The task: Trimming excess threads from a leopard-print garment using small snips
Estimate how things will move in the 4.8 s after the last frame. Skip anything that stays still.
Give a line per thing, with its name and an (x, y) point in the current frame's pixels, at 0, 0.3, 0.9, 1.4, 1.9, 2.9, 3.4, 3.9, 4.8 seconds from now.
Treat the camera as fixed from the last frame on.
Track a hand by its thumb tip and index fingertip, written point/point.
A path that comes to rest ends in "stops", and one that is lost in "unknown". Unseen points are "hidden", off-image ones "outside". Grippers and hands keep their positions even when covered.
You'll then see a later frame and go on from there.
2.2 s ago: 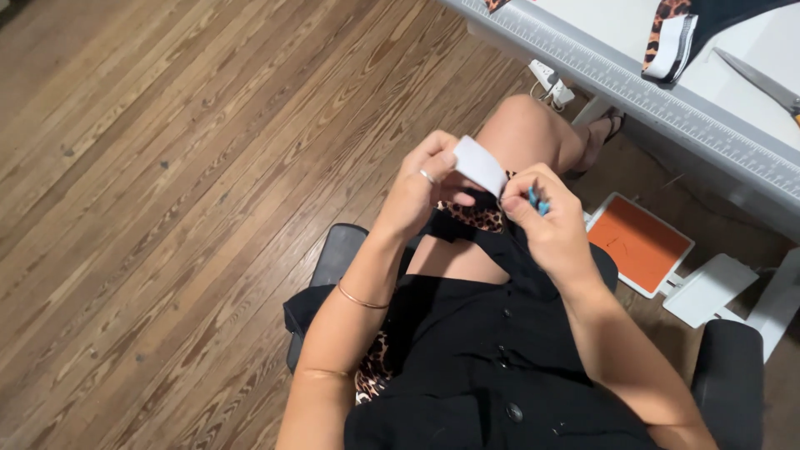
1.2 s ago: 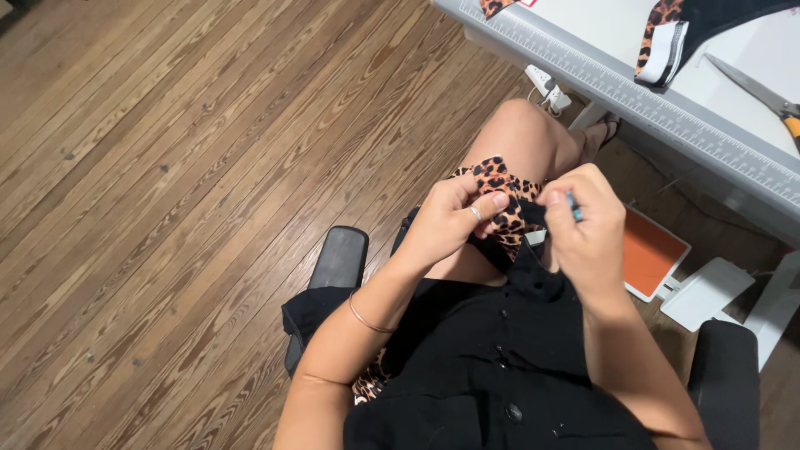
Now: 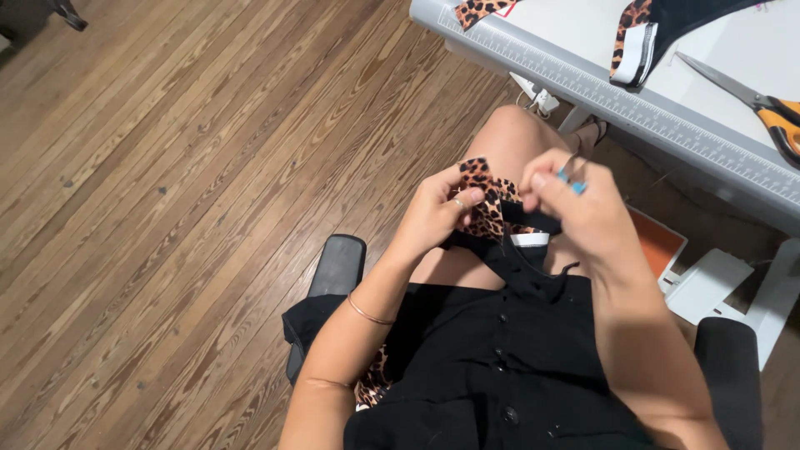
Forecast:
small blue thread snips: (574, 179) (531, 208) (554, 201) (552, 202) (555, 198) (663, 209) hidden hidden (651, 248)
black garment with leopard-print waistband: (502, 231) (498, 241) (506, 234) (506, 239) (505, 235) (489, 236) (489, 236) (489, 236) (502, 247)
left hand: (483, 191)/(484, 191) (480, 192)/(483, 187) (498, 190)/(494, 165) (511, 203)/(515, 198) (501, 199)/(500, 200) (410, 176)/(411, 180) (381, 181)/(381, 184) (380, 180)/(391, 175) (490, 210)/(483, 213)
right hand: (530, 178)/(519, 183) (502, 214)/(489, 195) (529, 200)/(524, 205) (526, 197)/(520, 199) (529, 195)/(525, 197) (632, 199)/(630, 204) (787, 262)/(760, 278) unknown

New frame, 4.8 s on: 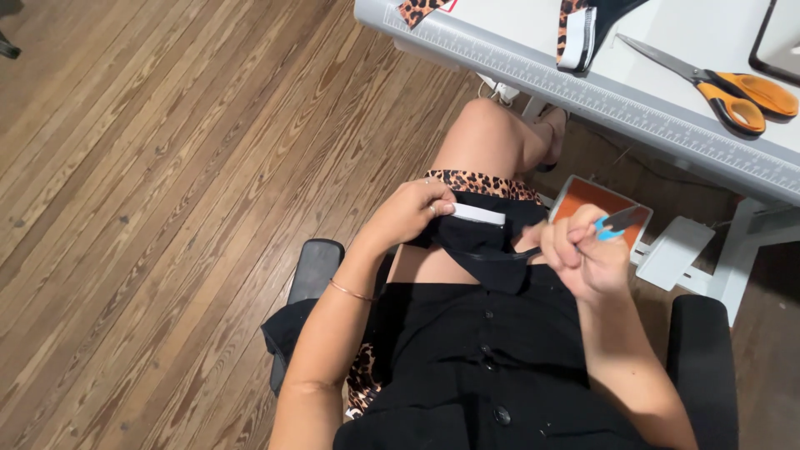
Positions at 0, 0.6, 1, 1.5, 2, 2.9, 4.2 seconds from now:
small blue thread snips: (611, 226) (764, 268) (529, 251) (610, 243) (537, 262) (520, 257) (533, 246)
black garment with leopard-print waistband: (472, 240) (437, 248) (446, 258) (476, 258) (456, 234) (448, 242) (460, 239)
left hand: (455, 205)/(449, 208) (402, 204)/(403, 210) (459, 245)/(447, 238) (490, 251)/(483, 248) (423, 224)/(426, 217) (424, 243)/(429, 230) (438, 250)/(442, 238)
right hand: (583, 223)/(570, 237) (740, 266)/(734, 266) (508, 254)/(502, 246) (586, 240)/(570, 264) (540, 260)/(536, 253) (503, 252)/(516, 261) (505, 238)/(497, 237)

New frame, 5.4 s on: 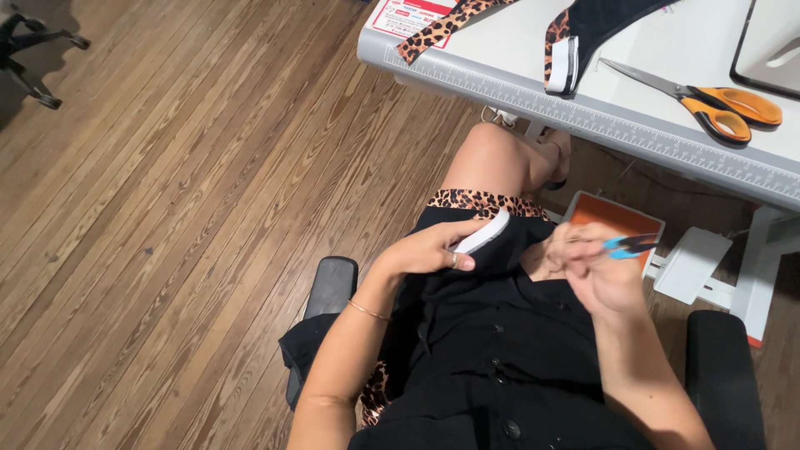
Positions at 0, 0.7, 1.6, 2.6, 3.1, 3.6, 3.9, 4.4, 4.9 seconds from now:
small blue thread snips: (622, 247) (572, 260) (556, 252) (564, 257) (581, 253) (568, 259) (545, 278) (671, 219) (606, 247)
black garment with leopard-print waistband: (481, 254) (481, 256) (479, 248) (484, 259) (485, 258) (490, 257) (491, 269) (470, 264) (461, 258)
left hand: (476, 268)/(497, 223) (479, 245)/(483, 238) (473, 237)/(475, 233) (472, 251)/(491, 247) (488, 265)/(489, 258) (473, 269)/(509, 248) (506, 265)/(498, 266) (480, 251)/(499, 251) (488, 230)/(491, 229)
right hand: (579, 258)/(574, 261) (569, 263)/(551, 248) (532, 246)/(528, 241) (538, 250)/(532, 243) (539, 259)/(532, 258) (560, 255)/(539, 244) (518, 274)/(511, 282) (625, 216)/(618, 215) (777, 226)/(750, 223)

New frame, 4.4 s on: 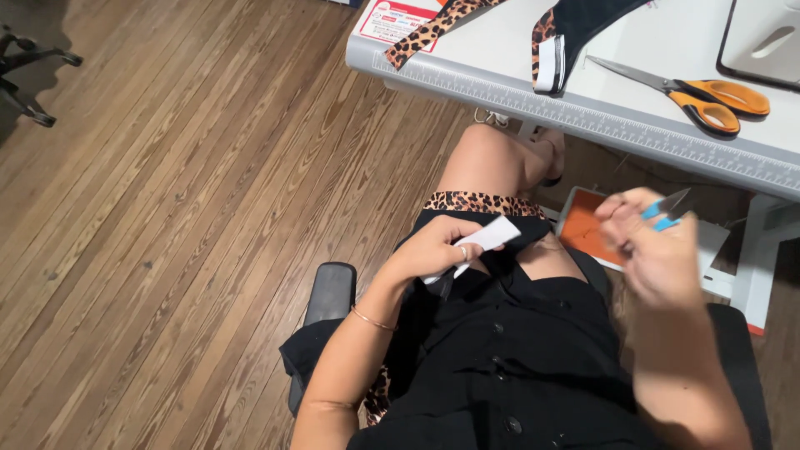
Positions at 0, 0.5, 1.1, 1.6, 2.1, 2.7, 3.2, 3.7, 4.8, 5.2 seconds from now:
small blue thread snips: (661, 214) (598, 244) (515, 283) (514, 299) (545, 299) (557, 254) (778, 277) hidden (674, 226) (685, 246)
black garment with leopard-print waistband: (465, 266) (456, 260) (459, 264) (459, 278) (469, 273) (462, 248) (435, 246) (494, 242) (475, 260) (467, 249)
bundle of black thread: hidden hidden (495, 245) (500, 265) (521, 244) (541, 224) hidden hidden (620, 226) (614, 234)
left hand: (475, 252)/(494, 252) (482, 232)/(485, 231) (491, 248)/(471, 246) (489, 248)/(471, 252) (499, 244)/(479, 247) (479, 220)/(458, 218) (413, 199)/(417, 201) (357, 101)/(378, 107) (472, 239)/(480, 231) (439, 224)/(428, 210)
right hand: (616, 212)/(610, 212) (768, 216)/(741, 214) (479, 255)/(488, 249) (484, 266)/(500, 279) (500, 270)/(507, 266) (529, 252)/(526, 239) (712, 257)/(726, 272) (751, 280)/(747, 200) (627, 232)/(619, 248) (655, 238)/(651, 242)

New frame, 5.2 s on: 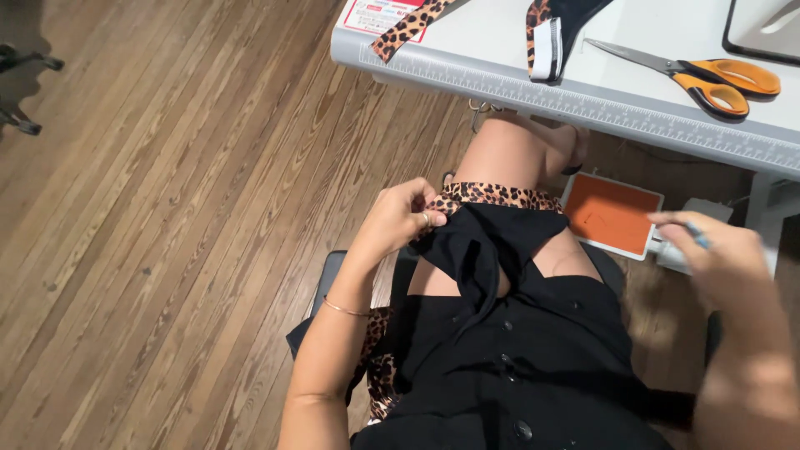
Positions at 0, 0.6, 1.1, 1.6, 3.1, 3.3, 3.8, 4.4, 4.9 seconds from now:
small blue thread snips: (698, 235) (524, 262) (661, 256) (713, 231) (583, 271) (672, 240) (568, 242) (742, 218) (780, 166)
black garment with leopard-print waistband: (470, 247) (467, 268) (494, 273) (488, 275) (471, 265) (468, 265) (462, 262) (465, 235) (491, 253)
bundle of black thread: (624, 230) (616, 241) (609, 249) hidden hidden (633, 232) (662, 220) (699, 206) (705, 158)
left hand: (440, 222)/(428, 209) (450, 252)/(450, 255) (441, 266)/(450, 261) (440, 264)/(448, 255) (469, 242)/(474, 242) (470, 259)/(461, 252) (482, 239)/(481, 240) (482, 200)/(478, 204) (638, 240)/(650, 232)
right hand: (665, 228)/(661, 232) (510, 274)/(520, 285) (621, 263)/(605, 266) (686, 215)/(671, 222) (551, 285)/(551, 278) (641, 249)/(638, 264) (546, 254)/(509, 227) (713, 209)/(696, 231) (781, 145)/(695, 139)

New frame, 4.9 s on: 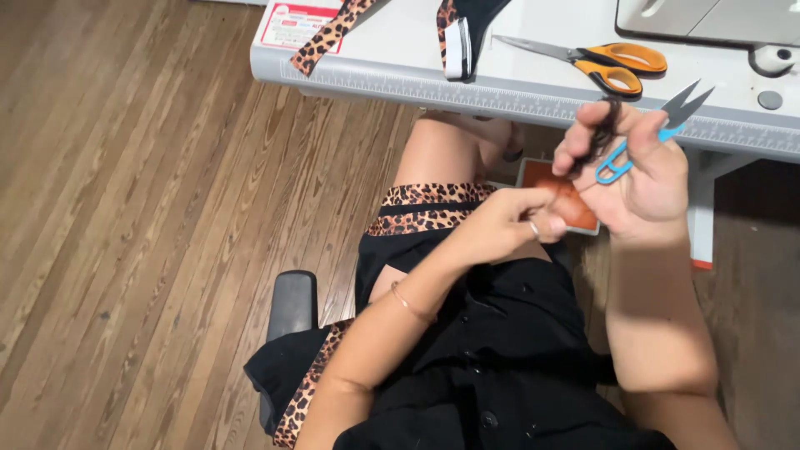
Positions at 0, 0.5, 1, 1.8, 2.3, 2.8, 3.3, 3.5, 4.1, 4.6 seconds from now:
small blue thread snips: (656, 135) (608, 163) (656, 44) outside outside (573, 144) (480, 204) (503, 207) (531, 172) (515, 158)
black garment with leopard-print waistband: (419, 244) (419, 244) (419, 244) (419, 244) (419, 244) (419, 244) (426, 235) (437, 249) (426, 233) (424, 221)
bundle of black thread: (600, 135) (566, 127) outside outside outside hidden hidden hidden hidden hidden
left hand: (558, 218)/(569, 209) (554, 148)/(547, 102) outside outside outside unknown
right hand: (653, 116)/(586, 118) (596, 149)/(548, 111) (623, 34)/(588, 28) outside outside (537, 141)/(530, 157) (456, 219)/(461, 197) (481, 223)/(482, 216) (508, 186)/(513, 187) (491, 165)/(492, 172)

